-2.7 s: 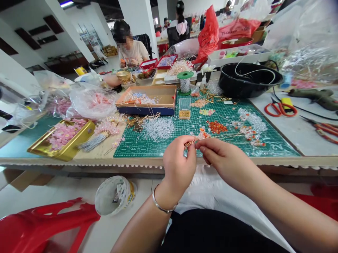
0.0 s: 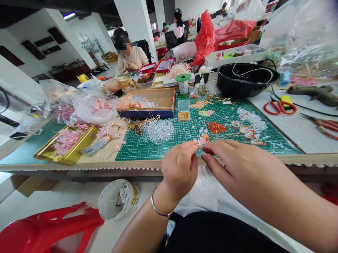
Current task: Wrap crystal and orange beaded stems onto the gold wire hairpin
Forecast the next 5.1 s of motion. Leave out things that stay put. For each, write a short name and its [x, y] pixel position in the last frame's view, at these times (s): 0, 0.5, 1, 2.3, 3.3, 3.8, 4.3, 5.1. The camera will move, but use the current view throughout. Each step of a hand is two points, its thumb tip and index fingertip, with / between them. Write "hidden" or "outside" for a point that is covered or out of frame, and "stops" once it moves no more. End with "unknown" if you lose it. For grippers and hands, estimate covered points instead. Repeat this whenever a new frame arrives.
gold wire hairpin with crystal and orange beaded stems: [200, 143] [199, 144] [201, 145] [209, 149] [209, 152] [208, 155] [204, 155] [210, 152]
left hand: [193, 152]/[200, 149] [192, 153]/[199, 150] [192, 154]/[199, 149] [198, 161]/[206, 158] [199, 164]/[206, 161] [198, 163]/[204, 160] [196, 162]/[197, 159] [198, 166]/[207, 164]
right hand: [209, 162]/[212, 158] [202, 154]/[205, 159] [205, 154]/[203, 162] [205, 155]/[217, 171] [219, 171]/[219, 176] [219, 188]/[206, 174] [220, 198]/[206, 175] [211, 161]/[212, 178]

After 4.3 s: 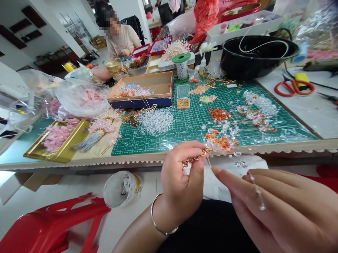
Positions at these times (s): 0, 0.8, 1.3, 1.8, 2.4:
gold wire hairpin with crystal and orange beaded stems: [210, 149] [218, 146] [213, 148] [213, 144] [216, 141]
left hand: [200, 158]/[201, 155] [202, 163]/[216, 163] [198, 157]/[206, 154] [202, 156]/[211, 153] [203, 150]/[208, 147]
right hand: [231, 200]/[213, 174] [220, 157]/[220, 177] [220, 164]/[208, 171] [209, 152]/[215, 169] [219, 150]/[219, 166]

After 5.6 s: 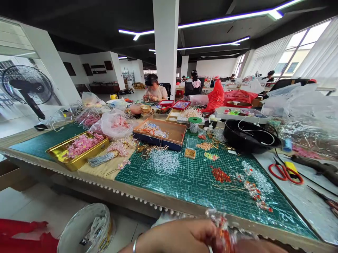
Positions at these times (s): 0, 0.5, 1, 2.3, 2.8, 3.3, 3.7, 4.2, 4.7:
gold wire hairpin with crystal and orange beaded stems: hidden [222, 233] [225, 234] [218, 238] [207, 205] [231, 216] [231, 188] [237, 175] [240, 182]

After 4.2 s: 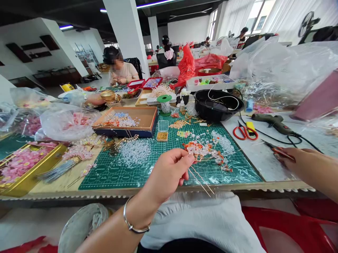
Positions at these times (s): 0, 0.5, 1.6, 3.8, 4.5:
gold wire hairpin with crystal and orange beaded stems: [193, 156] [197, 163] [199, 185] [193, 196] [198, 197]
left hand: [195, 156]/[192, 167] [197, 163]/[195, 174] [196, 184]/[195, 197] [192, 202]/[189, 207] [195, 216]/[201, 213]

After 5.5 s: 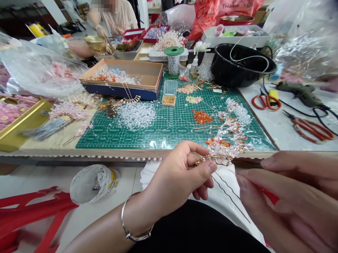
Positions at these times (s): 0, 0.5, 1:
left hand: [223, 165]/[206, 157] [215, 159]/[207, 154] [217, 164]/[207, 159]

